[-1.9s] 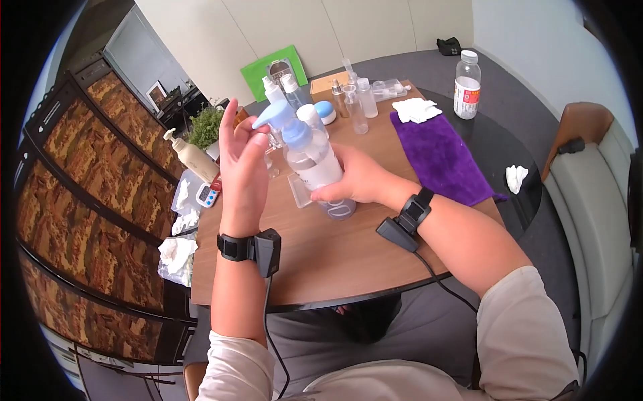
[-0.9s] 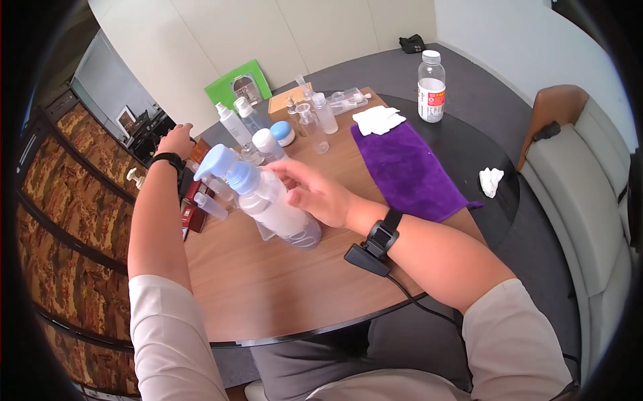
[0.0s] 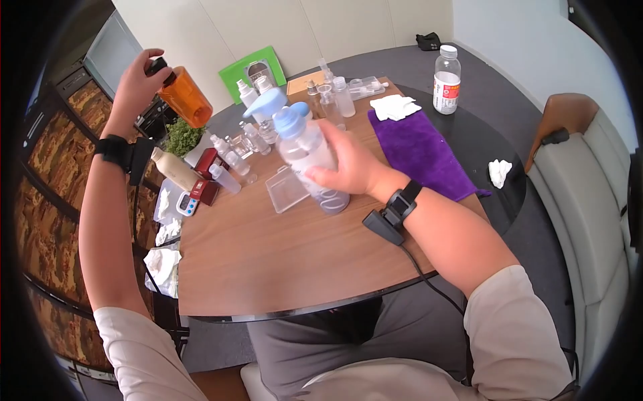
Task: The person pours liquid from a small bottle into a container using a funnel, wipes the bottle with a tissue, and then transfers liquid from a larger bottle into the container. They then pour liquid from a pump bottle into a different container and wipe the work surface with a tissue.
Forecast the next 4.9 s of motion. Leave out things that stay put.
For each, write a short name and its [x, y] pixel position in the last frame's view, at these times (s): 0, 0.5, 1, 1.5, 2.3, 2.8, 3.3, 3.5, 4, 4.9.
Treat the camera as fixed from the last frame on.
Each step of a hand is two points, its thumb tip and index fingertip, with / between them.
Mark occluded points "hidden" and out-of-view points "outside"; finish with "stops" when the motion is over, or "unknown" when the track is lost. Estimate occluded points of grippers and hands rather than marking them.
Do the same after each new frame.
clear Dove bottle with white label: [314, 167] [323, 152] [330, 139] [327, 134] stops
blue pump head with tube: [280, 113] [299, 95] [310, 81] stops
amber plastic bottle: [186, 98] [247, 191] [278, 210] [284, 209] [285, 203] [282, 204] [282, 205] [281, 207] [281, 206] [293, 205]
black pump head with tube: [158, 69] [199, 160] [235, 185] [246, 180] [250, 174] [243, 177] [241, 179] [237, 184] [233, 183] [254, 171]
left hand: [166, 70]/[163, 56] [220, 154]/[217, 124] [253, 186]/[247, 149] [268, 185]/[262, 151] [274, 183]/[260, 134] [244, 178]/[237, 130] [224, 189]/[233, 128] [217, 190]/[231, 127] [212, 191]/[231, 127] [305, 209]/[279, 153]
right hand: [306, 174]/[300, 131] [314, 154]/[321, 119] [314, 141]/[328, 101] [283, 209]/[272, 158] [286, 213]/[273, 166] [286, 215]/[274, 168] [285, 215]/[274, 169] [286, 216]/[274, 169] [286, 215]/[274, 168] [274, 195]/[275, 133]

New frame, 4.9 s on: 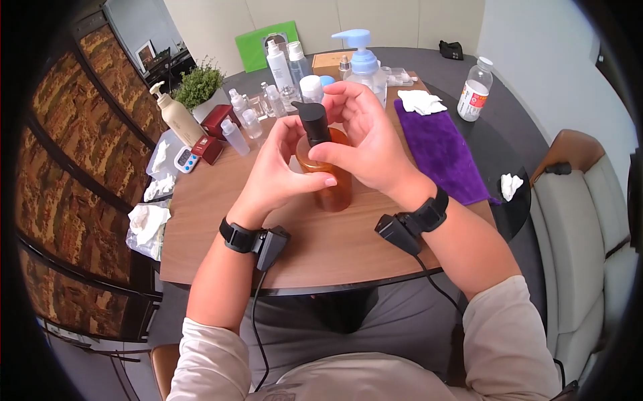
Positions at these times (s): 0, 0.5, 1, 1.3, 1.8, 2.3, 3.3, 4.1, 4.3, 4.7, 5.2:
blue pump head with tube: [362, 51] [362, 51] [362, 51] [362, 51] [362, 51] [362, 51] [362, 51] [362, 51] [362, 51] [361, 50] outside
amber plastic bottle: [328, 173] [324, 175] [317, 173] [315, 173] [317, 171] [314, 172] stops
black pump head with tube: [313, 121] [291, 134] [206, 161] [163, 176] [128, 188] [123, 175] [351, 53] [391, 134] stops
right hand: [309, 158]/[321, 93] [316, 144]/[318, 80] [316, 144]/[327, 67] [323, 135]/[336, 61] [331, 113]/[361, 42] [326, 77]/outside [455, 57]/[461, 19] [425, 131]/[422, 101] [425, 89]/[425, 68] [352, 62]/[363, 28] [351, 7]/outside

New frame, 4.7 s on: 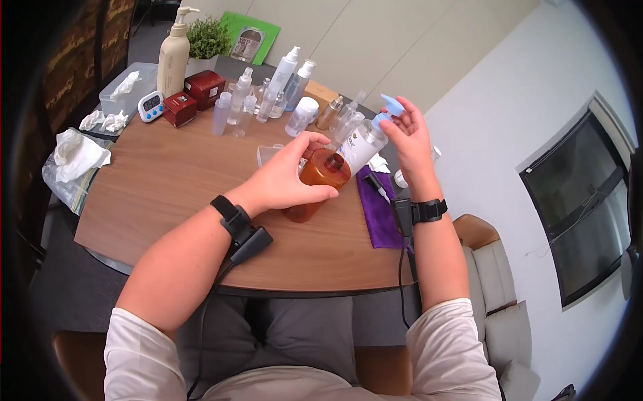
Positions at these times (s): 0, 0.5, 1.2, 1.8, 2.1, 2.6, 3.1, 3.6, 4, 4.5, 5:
blue pump head with tube: [387, 114] [427, 89] [448, 61] [435, 59] [420, 55] [411, 60] [402, 72] [415, 63] [427, 62] [489, 65] [393, 160]
right hand: [382, 120]/[396, 99] [417, 93]/[430, 73] [440, 64]/[449, 47] [427, 64]/[434, 41] [412, 61]/[422, 35] [404, 68]/[414, 40] [394, 80]/[404, 51] [407, 70]/[414, 44] [420, 66]/[426, 42] [487, 64]/[488, 51] [390, 171]/[398, 148]

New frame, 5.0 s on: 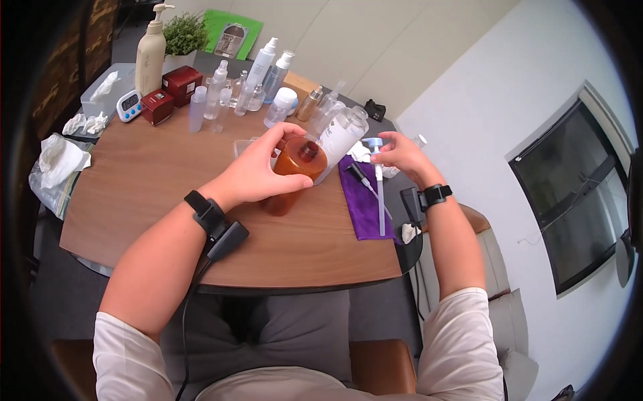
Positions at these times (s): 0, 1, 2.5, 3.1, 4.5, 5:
blue pump head with tube: [375, 148] [349, 169] stops
amber plastic bottle: [293, 174] [293, 174] [295, 175] [299, 177] [293, 178] [249, 124]
small clear funnel: hidden hidden [338, 106] [336, 104] [321, 137] [263, 75]
left hand: [305, 183]/[301, 134] [307, 183]/[301, 134] [308, 189]/[304, 134] [307, 189]/[302, 137] [307, 188]/[302, 135] [272, 115]/[255, 69]
right hand: [372, 160]/[381, 137] [350, 163]/[358, 140] [355, 117]/[354, 114] [339, 113]/[337, 93] [315, 146]/[314, 108] [319, 179]/[322, 172]

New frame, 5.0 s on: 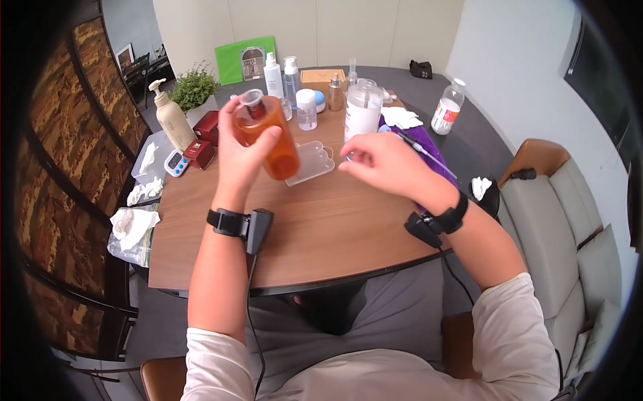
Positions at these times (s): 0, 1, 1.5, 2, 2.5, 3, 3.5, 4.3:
clear Dove bottle with white label: [362, 118] [362, 118] [362, 118] [361, 122] [338, 84] [303, 67] [301, 90] [296, 98]
left hand: [277, 128]/[247, 96] [260, 124]/[233, 105] [244, 108]/[240, 107] [241, 117]/[238, 114] [240, 116]/[239, 110] [244, 102]/[245, 99] [238, 104]/[239, 102] [237, 107]/[239, 102]
right hand: [346, 165]/[349, 157] [319, 173]/[319, 171] [357, 128]/[363, 121] [342, 130]/[364, 108] [329, 74]/[345, 53] [289, 73]/[304, 47] [300, 107]/[297, 77] [305, 115]/[292, 83]

